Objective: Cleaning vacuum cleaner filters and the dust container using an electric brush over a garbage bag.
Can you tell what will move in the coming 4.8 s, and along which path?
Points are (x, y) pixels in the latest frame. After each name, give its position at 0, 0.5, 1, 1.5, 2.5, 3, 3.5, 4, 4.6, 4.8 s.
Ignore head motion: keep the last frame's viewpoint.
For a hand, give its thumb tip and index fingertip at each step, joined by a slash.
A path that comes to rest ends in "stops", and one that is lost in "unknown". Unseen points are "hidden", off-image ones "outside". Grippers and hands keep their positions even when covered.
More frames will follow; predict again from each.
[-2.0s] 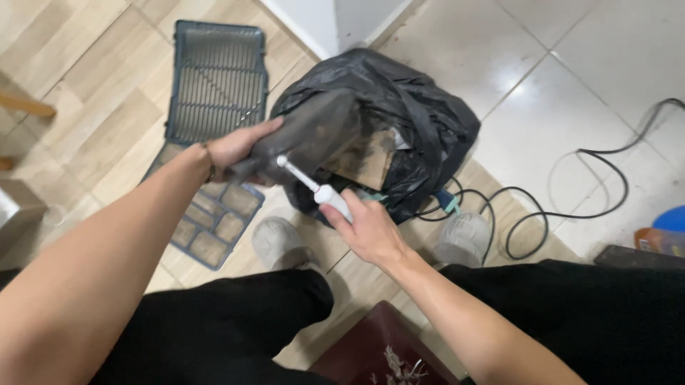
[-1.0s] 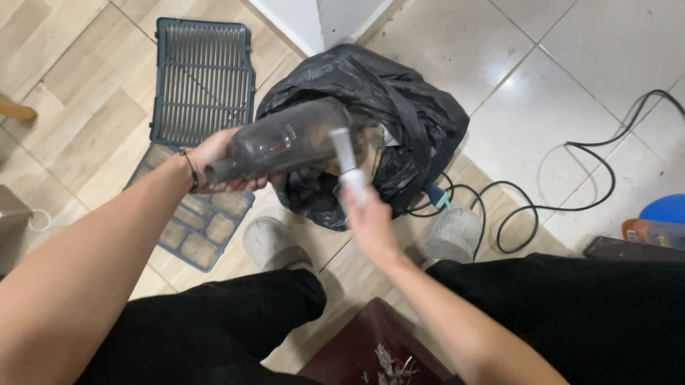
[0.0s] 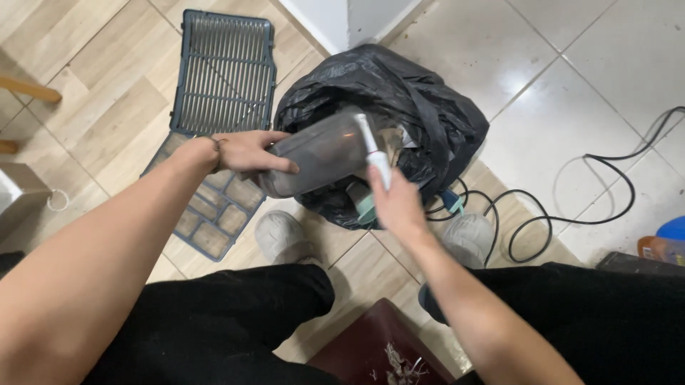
translucent gray dust container: (316, 154) (326, 153) (303, 172) (231, 192) (248, 170) (261, 188) (255, 194) (257, 186) (288, 176) (299, 180)
white electric toothbrush: (377, 160) (384, 174) (604, 131) (508, 179) (565, 195) stops
mint green cone filter: (364, 203) (364, 203) (364, 203) (364, 203) (348, 159) (343, 186) (310, 197) (330, 200) (396, 157) (366, 169)
left hand: (299, 181)/(296, 155) (278, 181)/(293, 124) (267, 188)/(265, 151) (196, 220)/(189, 177) (225, 185)/(224, 173) (240, 188)/(244, 162) (236, 194)/(240, 165) (243, 189)/(239, 169) (241, 229)/(258, 168) (248, 226)/(262, 161)
right hand: (362, 174)/(373, 188) (378, 199)/(390, 199) (598, 145)/(614, 158) (497, 180)/(514, 176) (403, 129)/(417, 145) (399, 157)/(401, 168) (372, 166)/(371, 167) (388, 173)/(390, 178) (455, 140)/(455, 135) (426, 155)/(423, 150)

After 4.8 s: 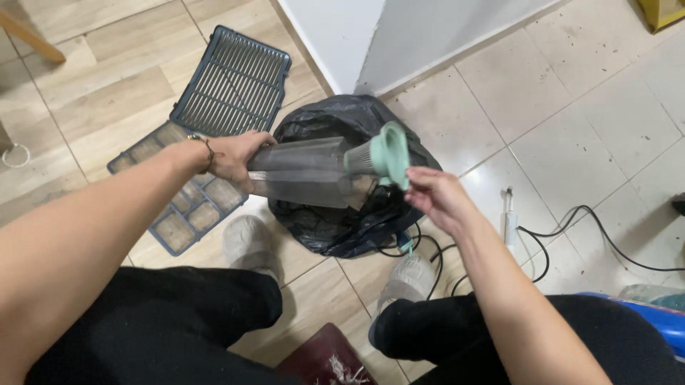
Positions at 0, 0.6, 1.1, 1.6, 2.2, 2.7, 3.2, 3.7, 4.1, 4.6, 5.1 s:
translucent gray dust container: (302, 171) (316, 169) (328, 166) (339, 159) (335, 169) (339, 183) (553, 146) (491, 176) (469, 178) stops
white electric toothbrush: (511, 221) (511, 221) (511, 221) (511, 221) (511, 221) (511, 221) (511, 221) (505, 224) (502, 226) (531, 158) (412, 191)
mint green cone filter: (380, 156) (359, 171) (374, 171) (374, 167) (353, 168) hidden hidden hidden hidden hidden hidden
left hand: (248, 198)/(272, 148) (266, 191)/(288, 143) (281, 174)/(307, 130) (297, 167)/(324, 122) (293, 179)/(324, 135) (301, 186)/(308, 180) (285, 148)/(255, 149) (251, 166)/(270, 153) (279, 164)/(286, 141) (303, 164)/(310, 145) (360, 163)/(354, 121)
right hand: (411, 173)/(408, 170) (368, 178)/(365, 168) (382, 181)/(376, 164) (375, 176)/(371, 160) (361, 187)/(368, 161) (388, 187)/(408, 144) (598, 144)/(626, 136) (511, 197)/(496, 199) (490, 246)/(507, 233) (512, 179)/(513, 172) (411, 206)/(414, 188)

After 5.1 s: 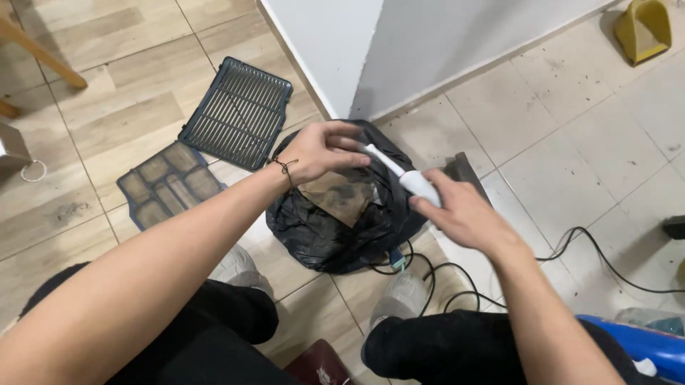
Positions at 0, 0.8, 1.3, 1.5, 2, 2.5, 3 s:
white electric toothbrush: (414, 183) (395, 194) (413, 192) (415, 192) (417, 192) (406, 198) (412, 194)
left hand: (366, 163)/(359, 130) (355, 146)/(358, 142) (340, 145)/(344, 132) (334, 141)/(336, 131) (334, 160)/(345, 150) (367, 153)/(369, 145) (347, 137)/(348, 130)
right hand: (416, 200)/(418, 186) (387, 186)/(382, 196) (406, 187)/(400, 198) (407, 188)/(403, 200) (410, 191)/(408, 202) (398, 196)/(396, 202) (405, 189)/(400, 198)

